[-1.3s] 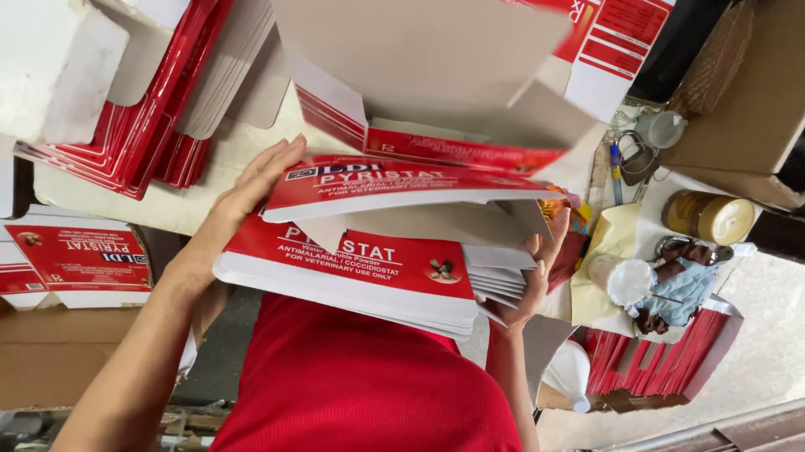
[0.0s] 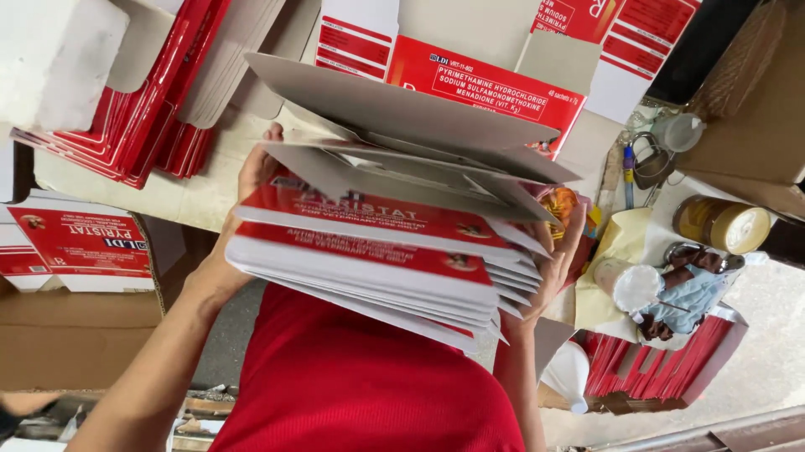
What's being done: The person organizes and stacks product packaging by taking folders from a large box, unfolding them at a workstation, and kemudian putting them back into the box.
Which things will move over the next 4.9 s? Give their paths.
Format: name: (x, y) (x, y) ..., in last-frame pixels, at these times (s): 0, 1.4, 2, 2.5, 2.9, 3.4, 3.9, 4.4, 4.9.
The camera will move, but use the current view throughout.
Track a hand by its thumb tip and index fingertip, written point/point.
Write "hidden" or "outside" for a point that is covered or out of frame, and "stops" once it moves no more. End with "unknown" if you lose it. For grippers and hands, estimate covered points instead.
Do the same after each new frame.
bundle of flat red Pyristat cartons: (384, 239) (385, 238) (385, 248) (386, 236) (382, 229) (388, 216) (397, 221) (404, 191) (400, 248)
left hand: (315, 249)/(269, 139) (309, 217)/(296, 182) (325, 227)/(283, 155) (305, 245)/(296, 217) (302, 256)/(295, 234) (293, 266)/(288, 241) (312, 287)/(274, 220) (327, 207)/(243, 51) (312, 275)/(302, 220)
right hand: (558, 256)/(584, 211) (537, 261)/(594, 230) (543, 259)/(596, 231) (544, 263)/(588, 235) (536, 267)/(578, 237) (519, 279)/(567, 240) (532, 287)/(584, 257) (597, 259)/(651, 186) (574, 296)/(545, 240)

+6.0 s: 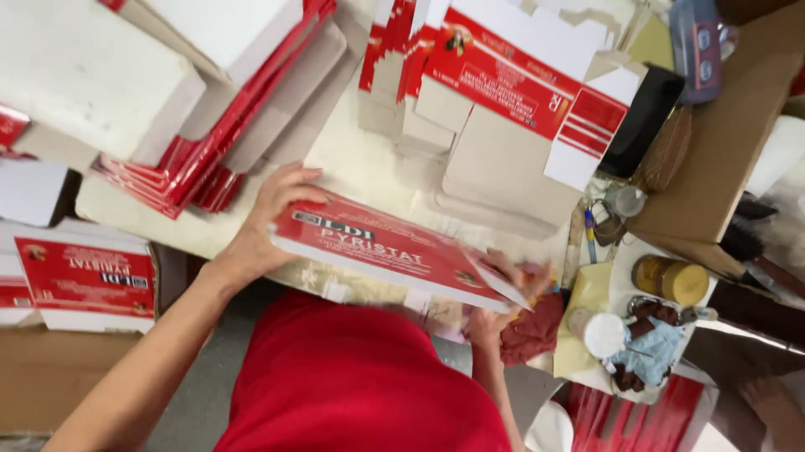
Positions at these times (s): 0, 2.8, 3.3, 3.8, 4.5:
bundle of flat red Pyristat cartons: (392, 249) (606, 117) stops
bundle of flat red Pyristat cartons: hidden (1, 44) (60, 50) (206, 66) (433, 243)
left hand: (326, 252)/(322, 200) outside unknown

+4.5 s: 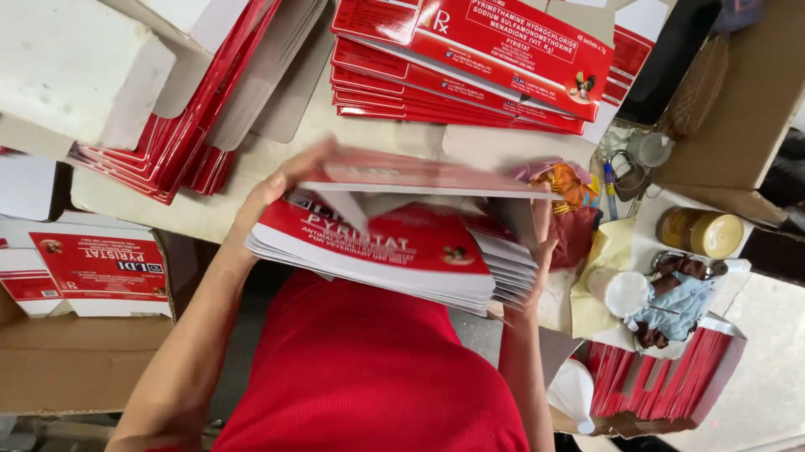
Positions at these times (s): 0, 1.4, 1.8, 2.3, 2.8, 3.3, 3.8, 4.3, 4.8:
bundle of flat red Pyristat cartons: (390, 239) (387, 253) (381, 259) (385, 254) (389, 243) (395, 232) (402, 216) (415, 179) (403, 226)
left hand: (285, 180)/(317, 145) (297, 218)/(303, 181) (297, 215)/(292, 184) (278, 216)/(298, 202) (275, 221)/(288, 198) (282, 244)/(294, 191) (261, 214)/(280, 169) (339, 184)/(284, 128) (322, 254)/(300, 186)
right hand: (562, 245)/(551, 195) (535, 277)/(563, 251) (531, 273)/(562, 253) (529, 270)/(561, 249) (528, 276)/(556, 250) (530, 272)/(562, 244) (556, 278)/(579, 253) (539, 215)/(581, 193) (531, 229)/(593, 194)

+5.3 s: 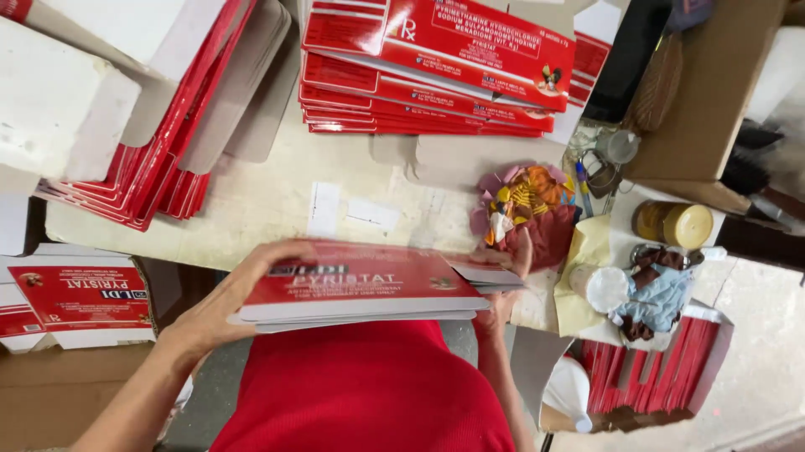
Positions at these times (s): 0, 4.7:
left hand: (305, 319)/(311, 252) outside
right hand: (492, 281)/(527, 231) (625, 70)/(633, 12)

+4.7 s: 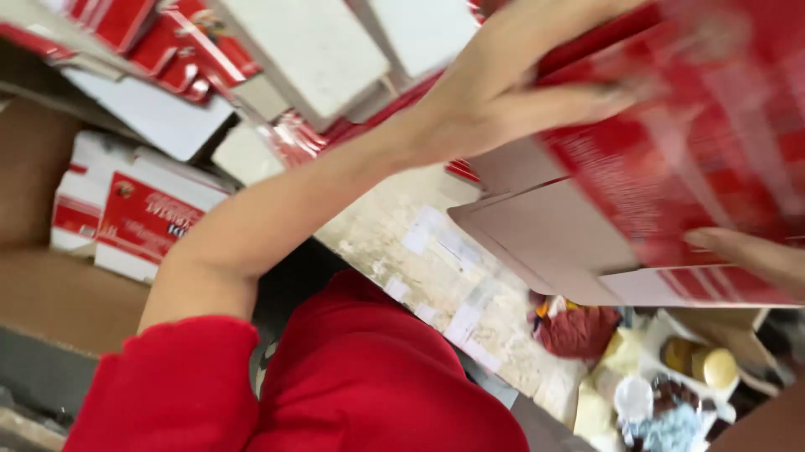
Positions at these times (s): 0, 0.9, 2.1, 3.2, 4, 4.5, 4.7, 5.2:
bundle of flat red Pyristat cartons: (654, 163) (716, 215) (491, 257) (474, 270) (476, 260) (473, 258) (483, 253) (478, 252)
left hand: (601, 105)/(627, 12) (474, 227)/(475, 176) (424, 206)/(451, 174) (409, 224)/(431, 184) (404, 205)/(409, 190) (394, 216)/(401, 209) (419, 207)/(429, 192) (412, 236)/(413, 221)
right hand: (700, 236)/(709, 202) (752, 273)/outside (593, 324)/(604, 301) (569, 325)/(593, 301) (583, 325)/(604, 314) (582, 326)/(596, 316) stops

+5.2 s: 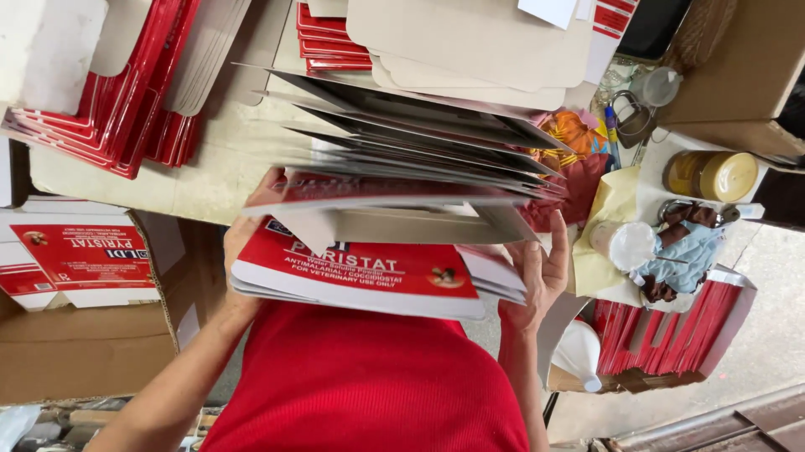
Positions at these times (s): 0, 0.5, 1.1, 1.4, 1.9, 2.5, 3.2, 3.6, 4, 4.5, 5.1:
bundle of flat red Pyristat cartons: (384, 207) (394, 205) (395, 193) (397, 170) (395, 246) (461, 20) outside (440, 50) (403, 183) (389, 176) (462, 207)
left hand: (292, 228)/(293, 202) (259, 217)/(275, 183) (223, 212)/(246, 147) (239, 237)/(220, 124) (309, 258)/(284, 188) outside outside outside (298, 145)/(294, 61) (305, 106)/(292, 55) (362, 137)/(355, 94)
right hand: (533, 243)/(556, 213) (529, 244)/(562, 210) (528, 249)/(569, 217) (580, 221)/(617, 181) (527, 287)/(564, 221) (628, 48)/outside (573, 2)/outside (537, 128)/(701, 70) (503, 219)/(578, 196) (509, 238)/(594, 187) (562, 275)/(607, 235)

